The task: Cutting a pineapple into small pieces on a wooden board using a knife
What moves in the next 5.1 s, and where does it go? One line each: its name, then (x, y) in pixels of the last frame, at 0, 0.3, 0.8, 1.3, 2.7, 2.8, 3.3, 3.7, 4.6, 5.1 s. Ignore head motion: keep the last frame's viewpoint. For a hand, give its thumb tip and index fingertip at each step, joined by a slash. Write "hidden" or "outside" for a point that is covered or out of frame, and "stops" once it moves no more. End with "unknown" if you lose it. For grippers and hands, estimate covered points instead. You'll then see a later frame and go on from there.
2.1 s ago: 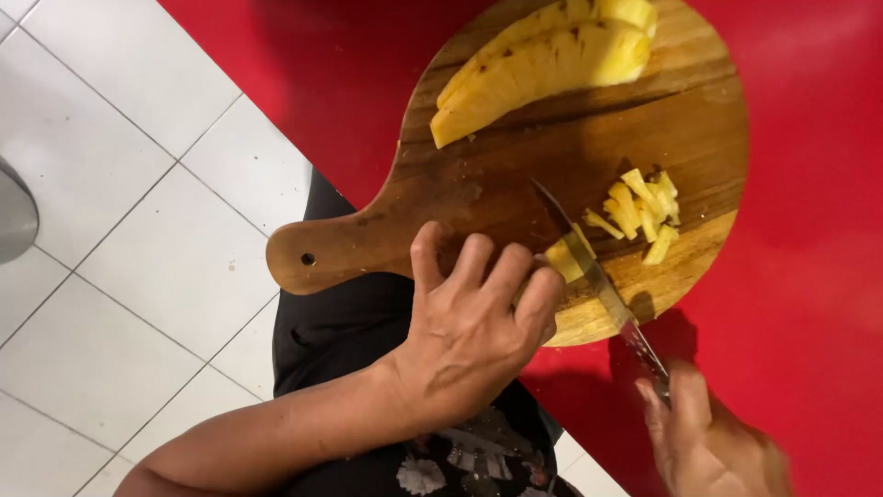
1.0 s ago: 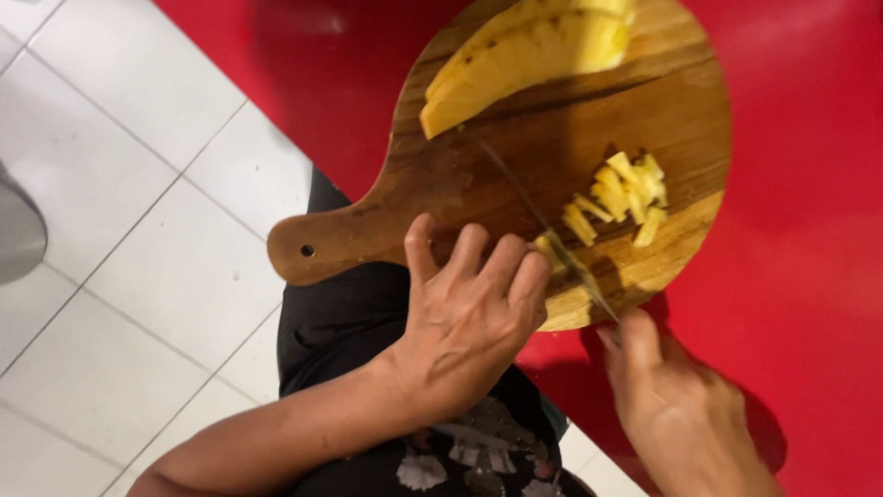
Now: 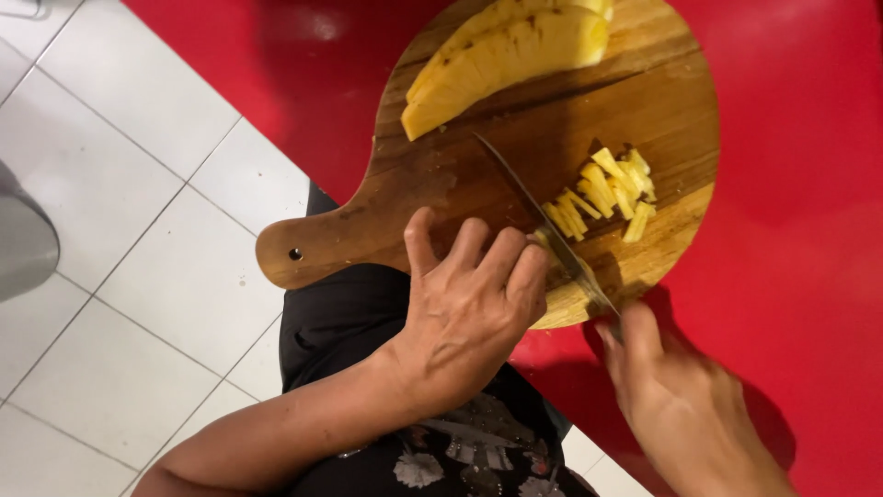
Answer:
kitchen knife: (568, 257) (556, 233) (582, 268) (551, 238) (565, 269) (557, 260) (550, 240) (531, 260) (512, 244) (596, 230)
short pineapple wedge: (535, 248) (536, 261) (535, 259) (531, 258) (532, 270) (532, 268) (527, 279) (522, 277) hidden hidden
left hand: (524, 244)/(523, 273) (530, 270)/(515, 263) (510, 259)/(494, 288) (509, 256)/(493, 290) (514, 265)/(503, 284) (512, 264)/(503, 286) (502, 281)/(491, 302) (508, 268)/(498, 294) (516, 277)/(509, 306) (598, 296)/(609, 284)
right hand: (600, 354)/(628, 339) (606, 321)/(629, 286) (615, 368)/(640, 344) (601, 313)/(640, 289) (608, 368)/(634, 346) (600, 352)/(631, 346) (602, 331)/(633, 281) (580, 345)/(611, 336) (573, 331)/(597, 324) (645, 278)/(713, 264)

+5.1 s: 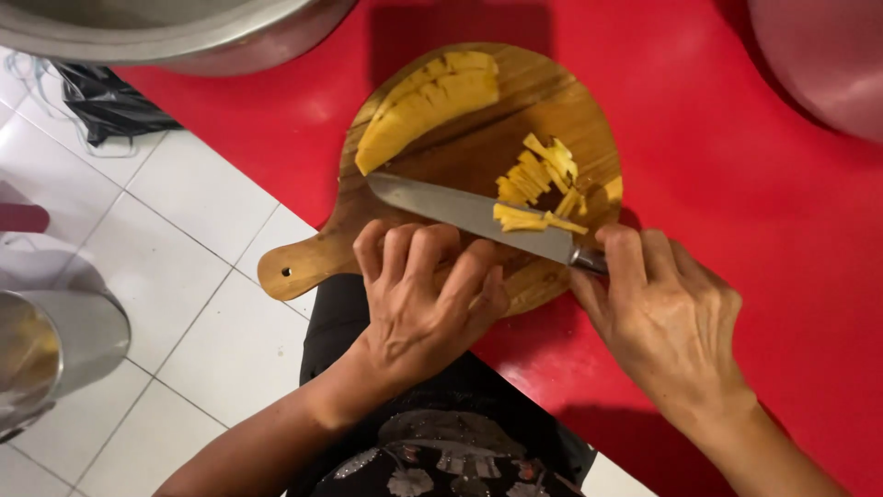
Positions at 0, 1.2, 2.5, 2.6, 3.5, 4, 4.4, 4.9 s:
kitchen knife: (517, 228) (532, 274) (557, 259) (554, 264) (547, 282) (518, 252) (544, 265) (558, 295)
long pineapple wedge: (425, 113) (423, 109) (460, 245) (459, 247) (464, 235) stops
left hand: (489, 260)/(497, 249) (410, 147)/(370, 102) (446, 271)/(424, 263) (440, 252)/(412, 238) (481, 236)/(467, 221) (468, 252)/(465, 221) (460, 246)/(463, 217) (463, 243)/(465, 210)
right hand: (568, 263)/(614, 240) (590, 337)/(622, 322) (600, 333)/(620, 307) (601, 339)/(620, 309) (590, 365)/(612, 366) (576, 320)/(601, 317) (599, 347)/(627, 337) (599, 389)/(641, 353)

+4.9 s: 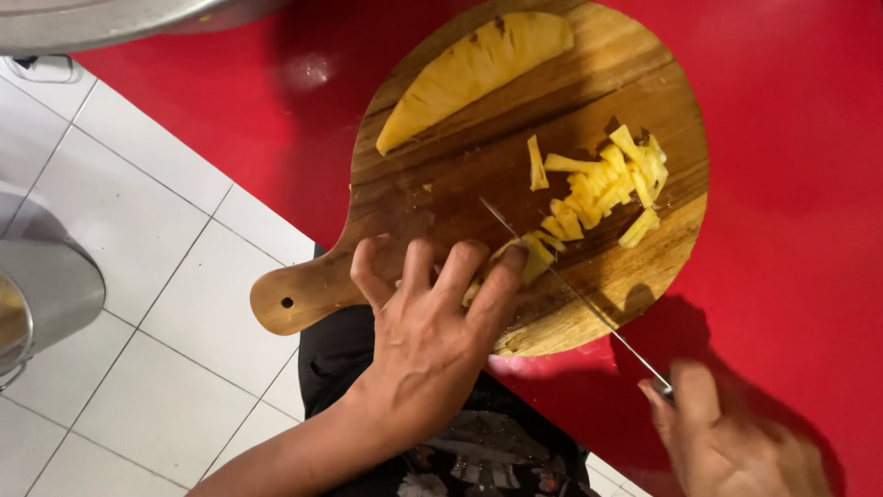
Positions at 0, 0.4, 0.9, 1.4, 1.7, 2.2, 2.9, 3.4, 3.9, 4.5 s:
kitchen knife: (593, 309) (550, 266) (579, 308) (556, 280) (582, 276) (583, 286) (580, 294) (577, 269) (589, 289) (592, 322)
long pineapple wedge: (513, 266) (503, 283) (509, 276) (508, 300) (519, 275) (508, 270) (509, 279) (510, 287) (514, 278) (506, 273)
left hand: (511, 287)/(518, 250) (506, 289)/(498, 275) (519, 283)/(508, 259) (487, 330)/(488, 275) (488, 318)/(496, 260) (481, 301)/(502, 255) (489, 303)/(503, 258) (487, 302)/(507, 259) (494, 286)/(507, 256) (502, 288)/(515, 250)
right hand: (634, 420)/(685, 388) (641, 333)/(656, 338) (631, 406)/(678, 399) (620, 366)/(649, 350) (627, 373)/(667, 353) (628, 393)/(675, 399) (625, 397)/(667, 391) (621, 350)/(665, 356) (638, 389)/(678, 383) (642, 382)/(682, 401)

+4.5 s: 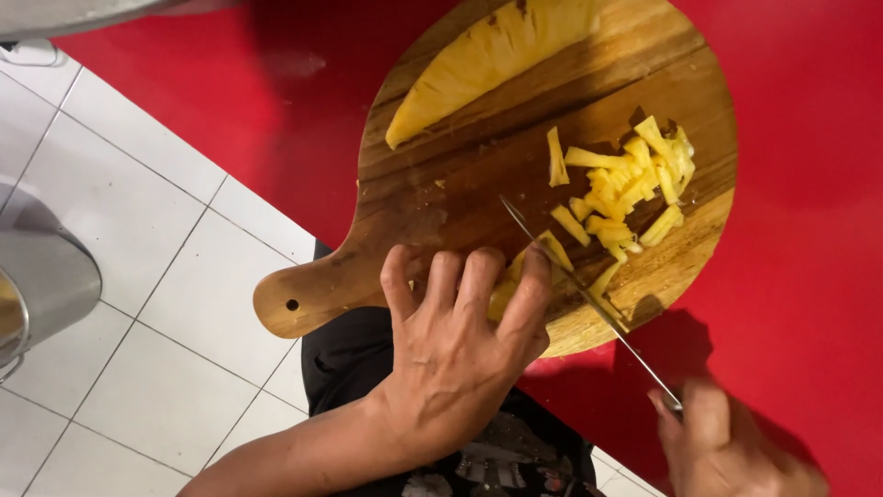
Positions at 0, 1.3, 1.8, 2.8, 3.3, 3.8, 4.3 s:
kitchen knife: (604, 318) (578, 275) (585, 279) (588, 280) (582, 272) (583, 268) (609, 292)
long pineapple wedge: (524, 276) (518, 294) (524, 298) (521, 297) (511, 294) (519, 301) (514, 291)
left hand: (519, 290)/(535, 253) (498, 307)/(517, 269) (498, 309)/(517, 272) (490, 324)/(497, 283) (501, 320)/(499, 278) (492, 321)/(506, 282) (513, 327)/(512, 275)
right hand: (655, 379)/(697, 399) (622, 364)/(664, 365) (637, 379)/(670, 364) (644, 380)/(675, 366) (630, 382)/(675, 373) (628, 370)/(664, 348) (665, 390)/(700, 364)

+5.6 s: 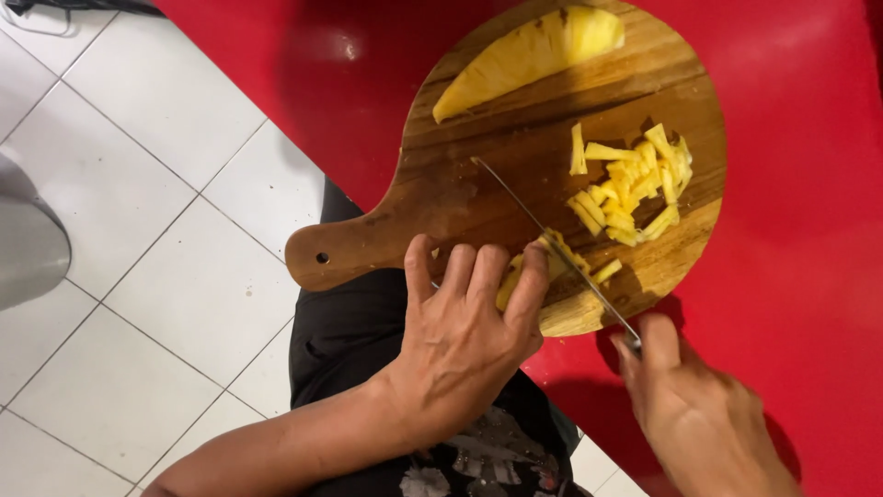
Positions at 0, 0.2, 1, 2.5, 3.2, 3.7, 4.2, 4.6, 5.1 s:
kitchen knife: (574, 268) (567, 262) (581, 252) (600, 242) (565, 267) (581, 251) (565, 265) (573, 251) (589, 255)
left hand: (527, 312)/(532, 248) (505, 287)/(525, 250) (499, 288)/(518, 257) (505, 271)/(518, 263) (509, 267)/(513, 260) (516, 270)/(524, 263) (523, 261)/(529, 254) (522, 293)/(518, 260) (503, 286)/(509, 269)
right hand: (614, 364)/(653, 353) (609, 345)/(643, 330) (619, 338)/(657, 331) (625, 338)/(672, 333) (603, 363)/(640, 356) (619, 351)/(652, 334) (609, 369)/(651, 355) (616, 336)/(648, 328) (630, 351)/(672, 346)

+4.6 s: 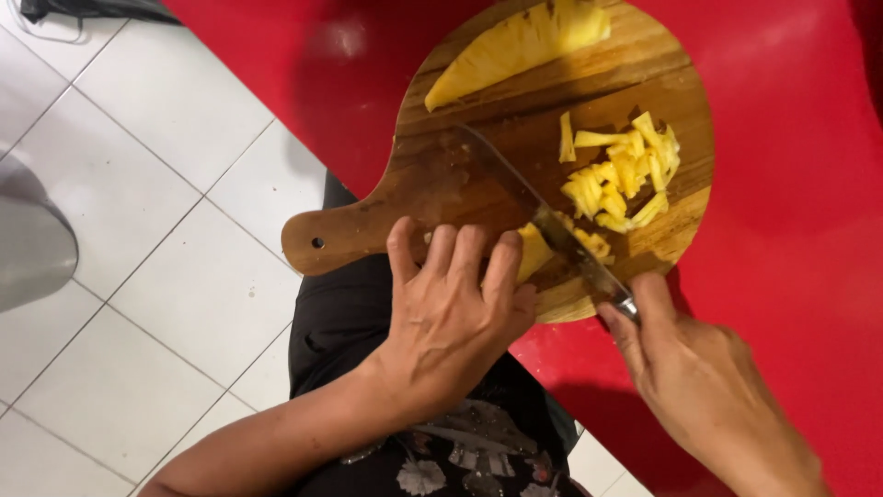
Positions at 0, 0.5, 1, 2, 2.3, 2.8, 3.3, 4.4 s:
kitchen knife: (566, 242) (582, 244) (549, 248) (557, 244) (574, 219) (584, 213) (598, 221) (567, 251)
long pineapple wedge: (528, 251) (522, 254) (520, 252) (526, 247) (528, 251) (545, 251) hidden (536, 268)
left hand: (512, 275)/(508, 242) (494, 268)/(498, 251) (499, 259)/(502, 249) (506, 244)/(510, 245) (500, 257)/(509, 254) (633, 315)/(623, 250) (656, 278)/(593, 248) (535, 289)/(502, 254)
right hand: (608, 324)/(640, 316) (622, 339)/(664, 333) (588, 342)/(630, 331) (593, 341)/(631, 332) (608, 302)/(657, 302) (651, 271)/(687, 292) (661, 259)/(698, 271) (619, 327)/(650, 316)

